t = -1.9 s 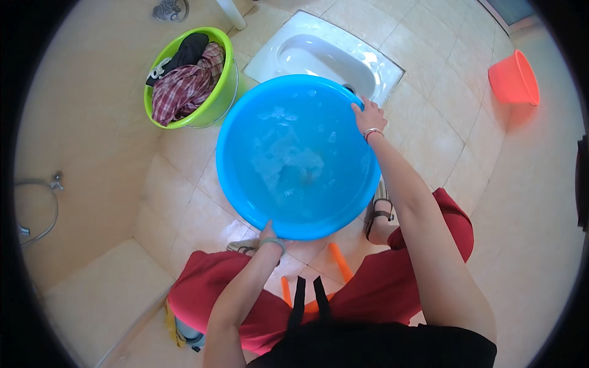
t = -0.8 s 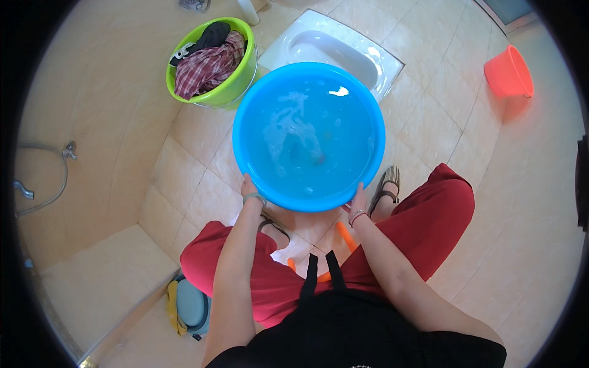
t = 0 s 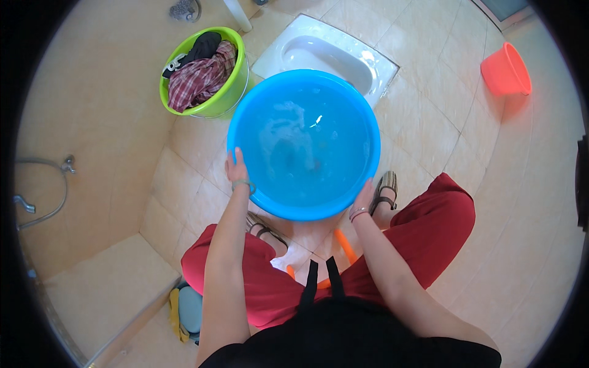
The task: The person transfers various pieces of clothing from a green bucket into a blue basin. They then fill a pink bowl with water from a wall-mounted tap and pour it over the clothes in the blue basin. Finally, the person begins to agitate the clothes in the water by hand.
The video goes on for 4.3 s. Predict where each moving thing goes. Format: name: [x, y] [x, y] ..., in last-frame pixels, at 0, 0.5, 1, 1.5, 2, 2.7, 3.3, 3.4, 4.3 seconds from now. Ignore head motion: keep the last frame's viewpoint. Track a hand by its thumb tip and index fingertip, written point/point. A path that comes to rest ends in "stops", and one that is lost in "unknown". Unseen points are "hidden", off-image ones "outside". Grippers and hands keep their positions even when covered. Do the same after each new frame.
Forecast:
blue plastic basin: [304, 145] [302, 139] [303, 137] [309, 136] [319, 137] [318, 140] [315, 136] stops
left hand: [238, 149]/[228, 152] [234, 150]/[223, 150] [242, 146]/[228, 148] [245, 146]/[232, 148] [252, 149]/[241, 151] [258, 152]/[238, 149] [255, 152]/[242, 155] [255, 152]/[241, 154] [274, 167]/[253, 161]
right hand: [370, 178]/[362, 179] [360, 177]/[351, 185] [365, 172]/[356, 180] [375, 166]/[366, 176] [387, 163]/[381, 173] [384, 166]/[381, 180] [385, 157]/[383, 171] [384, 156]/[382, 169] [374, 165]/[377, 162]

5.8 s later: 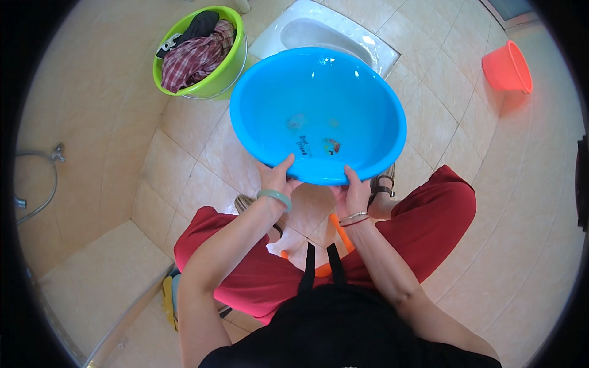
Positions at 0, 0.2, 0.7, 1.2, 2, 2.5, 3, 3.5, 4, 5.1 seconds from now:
blue plastic basin: [318, 118] [318, 119] [320, 117] [322, 119] [340, 112] [355, 103] [359, 102] [357, 109] [346, 119] [346, 91]
left hand: [295, 156]/[269, 146] [294, 157]/[268, 145] [294, 148]/[268, 138] [298, 144]/[273, 136] [314, 122]/[292, 111] [330, 95]/[314, 90] [338, 74]/[330, 74] [298, 109]/[290, 108] [271, 116]/[263, 115] [286, 106]/[280, 105]
right hand: [348, 166]/[355, 160] [348, 167]/[353, 160] [350, 161]/[350, 155] [353, 157]/[352, 152] [379, 136]/[369, 136] [401, 111]/[388, 114] [411, 89]/[399, 93] [407, 133]/[401, 133] [399, 155]/[402, 154] [371, 127]/[377, 125]

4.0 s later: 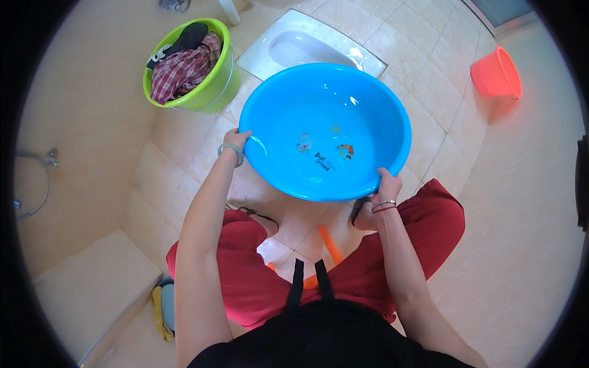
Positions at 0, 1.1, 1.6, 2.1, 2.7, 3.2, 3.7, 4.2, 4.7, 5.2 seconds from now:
blue plastic basin: [325, 132] [323, 102] [324, 83] [314, 79] [332, 62] [341, 42] [337, 28] [327, 21] [313, 21] [293, 49]
left hand: [252, 130]/[244, 130] [268, 120]/[262, 119] [277, 109]/[276, 106] [277, 90]/[274, 91] [298, 83]/[297, 85] [309, 69]/[311, 73] [312, 63]/[316, 66] [312, 62]/[319, 63] [307, 64]/[314, 65] [267, 80]/[276, 84]
right hand: [380, 167]/[383, 165] [349, 140]/[354, 138] [305, 123]/[313, 122] [321, 102]/[325, 101] [338, 73]/[340, 73] [335, 51]/[337, 48] [319, 40]/[321, 39] [295, 40]/[297, 40] [279, 42]/[282, 42] [299, 55]/[302, 57]

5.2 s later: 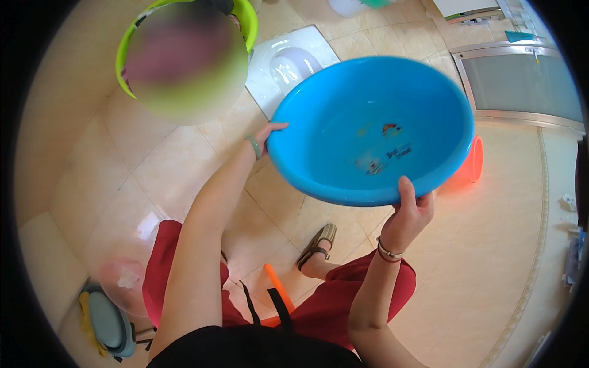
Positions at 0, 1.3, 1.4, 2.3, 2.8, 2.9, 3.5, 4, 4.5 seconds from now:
blue plastic basin: [371, 131] outside hidden [61, 242] [76, 205] [79, 203] [46, 236] stops
right hand: [405, 178]/[405, 180] outside outside [90, 252]/[94, 242] [105, 214]/[108, 205] [107, 212]/[110, 203] unknown

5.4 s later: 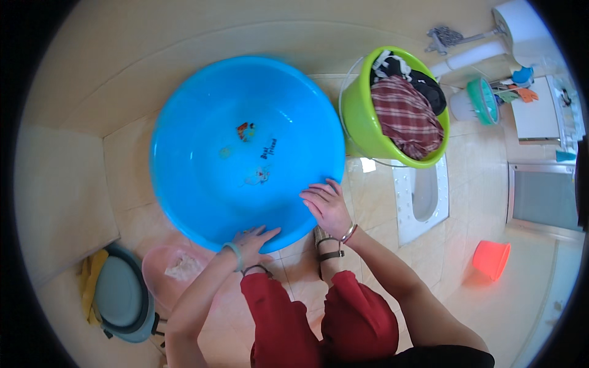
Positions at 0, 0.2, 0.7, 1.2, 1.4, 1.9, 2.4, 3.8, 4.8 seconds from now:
maroon plaid garment: [405, 117] [405, 117] [432, 122] [382, 92] [298, 133] [261, 170] [254, 178] stops
black garment with white trim: [414, 81] [414, 81] [414, 81] [414, 81] [414, 81] [414, 81] [414, 81] [456, 60] [247, 146]
left hand: [277, 255]/[283, 224] [339, 198]/[335, 160] [393, 151]/[370, 120] [301, 171]/[276, 120] [192, 197]/[164, 164] [227, 224]/[209, 195] [332, 173]/[326, 149] [512, 200]/[513, 141] [240, 184]/[228, 164]
right hand: [310, 201]/[307, 193] [387, 158]/[398, 136] [477, 141]/[484, 122] [486, 178]/[496, 146] [365, 180]/[360, 153] [291, 198]/[294, 179] [349, 165]/[345, 152] [577, 153]/[571, 118] [437, 169]/[441, 154]

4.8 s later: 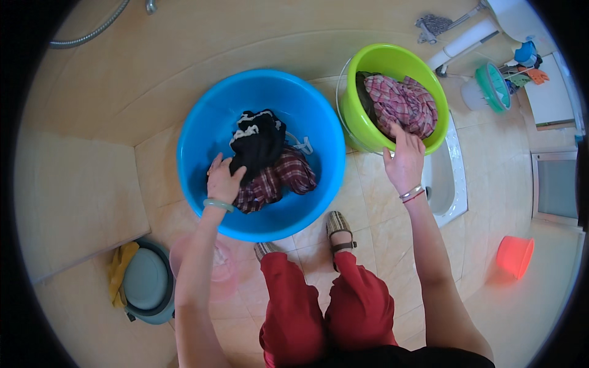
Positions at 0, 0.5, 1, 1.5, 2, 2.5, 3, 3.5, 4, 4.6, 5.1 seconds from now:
green bucket: [394, 100] [400, 120] [408, 183] stops
pink plaid shirt: [403, 105] [413, 115] [432, 173] [512, 225] hidden hidden [228, 269] [240, 226] [247, 195] [253, 246] [253, 246]
olive green garment: [364, 95] [364, 95] [364, 95] [364, 95] [364, 95] [364, 95] [364, 95] [364, 95] [364, 95] [383, 180] [451, 172]
left hand: [238, 169]/[229, 155] [391, 109]/[399, 89] [436, 175]/[434, 161] [572, 221]/[564, 209] unknown
right hand: [393, 146]/[392, 131] [415, 157]/[411, 152] [458, 191]/[465, 179] [559, 240]/[554, 235] unknown

